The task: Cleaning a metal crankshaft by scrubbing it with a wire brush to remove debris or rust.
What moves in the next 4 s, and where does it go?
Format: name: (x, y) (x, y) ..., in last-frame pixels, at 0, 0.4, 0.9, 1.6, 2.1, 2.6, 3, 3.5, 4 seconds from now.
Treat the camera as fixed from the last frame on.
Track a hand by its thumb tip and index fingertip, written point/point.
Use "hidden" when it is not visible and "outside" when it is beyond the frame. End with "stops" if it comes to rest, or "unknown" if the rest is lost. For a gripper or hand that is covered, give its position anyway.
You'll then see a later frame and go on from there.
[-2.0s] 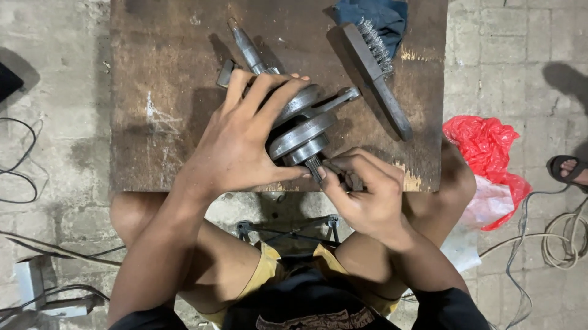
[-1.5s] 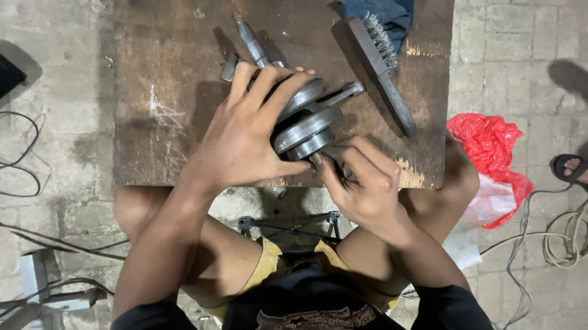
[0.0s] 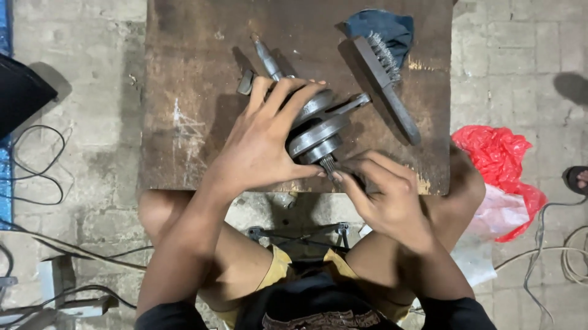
right hand: (340, 177)/(342, 171) (341, 180)/(349, 176) (335, 173)/(338, 162) (335, 179)/(336, 168) (338, 183)/(338, 172) (339, 178)/(344, 181) (337, 178)/(337, 172) (343, 186)/(346, 183) (337, 179)/(335, 172)

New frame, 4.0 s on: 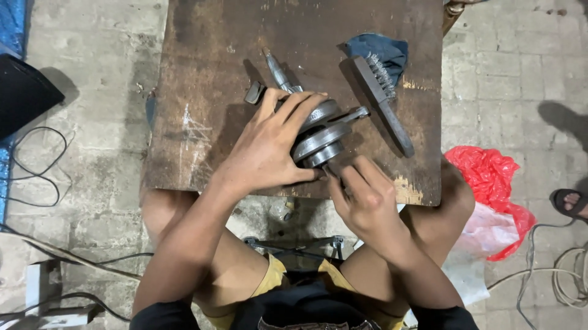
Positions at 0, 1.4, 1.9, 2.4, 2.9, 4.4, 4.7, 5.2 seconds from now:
metal crankshaft with connecting rod: (310, 128) (302, 138) (311, 143) (311, 143) (311, 143) (318, 139) (322, 135) (319, 122)
small dark piece of sandpaper: (333, 171) (348, 179) (342, 179) (331, 189) (329, 198) (368, 152) (369, 156) (354, 172)
left hand: (312, 171)/(323, 95) (330, 171)/(324, 109) (278, 133)/(276, 78) (279, 139)/(244, 102) (292, 160)/(254, 107) (350, 169)/(352, 117) (356, 163)/(335, 88) (330, 138)/(322, 98)
right hand: (335, 179)/(334, 171) (344, 188)/(344, 183) (338, 186)/(341, 179) (325, 197)/(328, 188) (323, 207)/(327, 197) (369, 157)/(369, 147) (365, 161)/(370, 146) (349, 170)/(349, 170)

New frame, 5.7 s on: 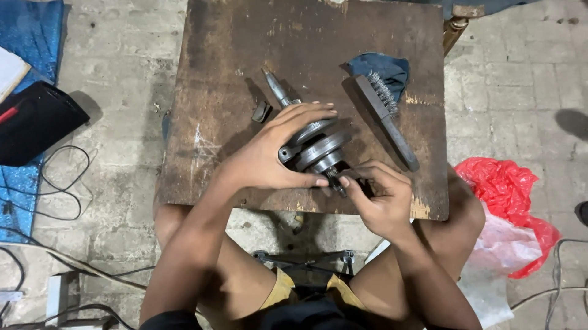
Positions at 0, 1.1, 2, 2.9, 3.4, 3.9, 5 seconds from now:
small dark piece of sandpaper: (349, 177) (348, 176) (350, 178) (351, 172) (346, 190) (346, 186) (351, 186)
left hand: (323, 184)/(330, 118) (324, 172)/(335, 129) (324, 172)/(333, 127) (330, 148)/(332, 110) (326, 135)/(325, 108) (328, 153)/(321, 112) (323, 138)/(322, 111)
right hand: (343, 176)/(347, 179) (340, 175)/(345, 182) (341, 178)/(348, 183) (341, 177)/(353, 186) (335, 187)/(348, 193) (342, 185)/(349, 193) (344, 184)/(352, 196)

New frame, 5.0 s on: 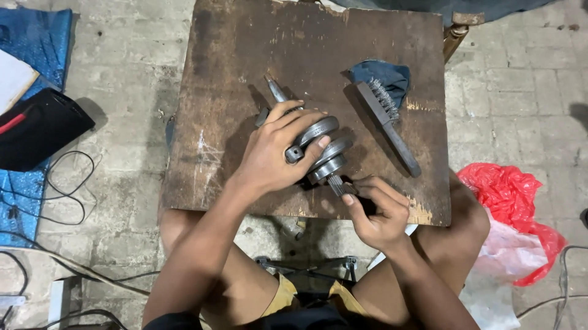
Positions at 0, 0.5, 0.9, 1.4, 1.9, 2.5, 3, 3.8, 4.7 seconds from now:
small dark piece of sandpaper: (352, 192) (352, 186) (351, 187) (348, 183) (344, 179) (346, 179) (342, 181) (362, 181) (346, 176)
right hand: (346, 189)/(353, 201) (343, 185)/(357, 202) (345, 186)/(359, 206) (343, 183)/(357, 205) (339, 178)/(351, 199) (341, 182)/(359, 201) (342, 184)/(353, 191) (351, 191)/(356, 187) (340, 180)/(338, 176)

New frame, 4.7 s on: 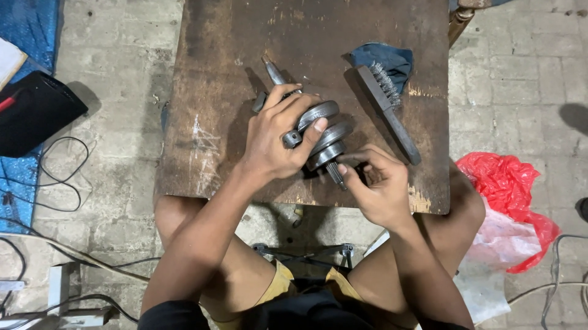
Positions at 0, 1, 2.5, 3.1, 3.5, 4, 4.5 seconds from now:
right hand: (342, 167)/(339, 162) (343, 172)/(359, 151) (341, 167)/(347, 154) (341, 169)/(349, 156) (341, 165)/(348, 156) (341, 170)/(347, 159) (342, 170)/(348, 161)

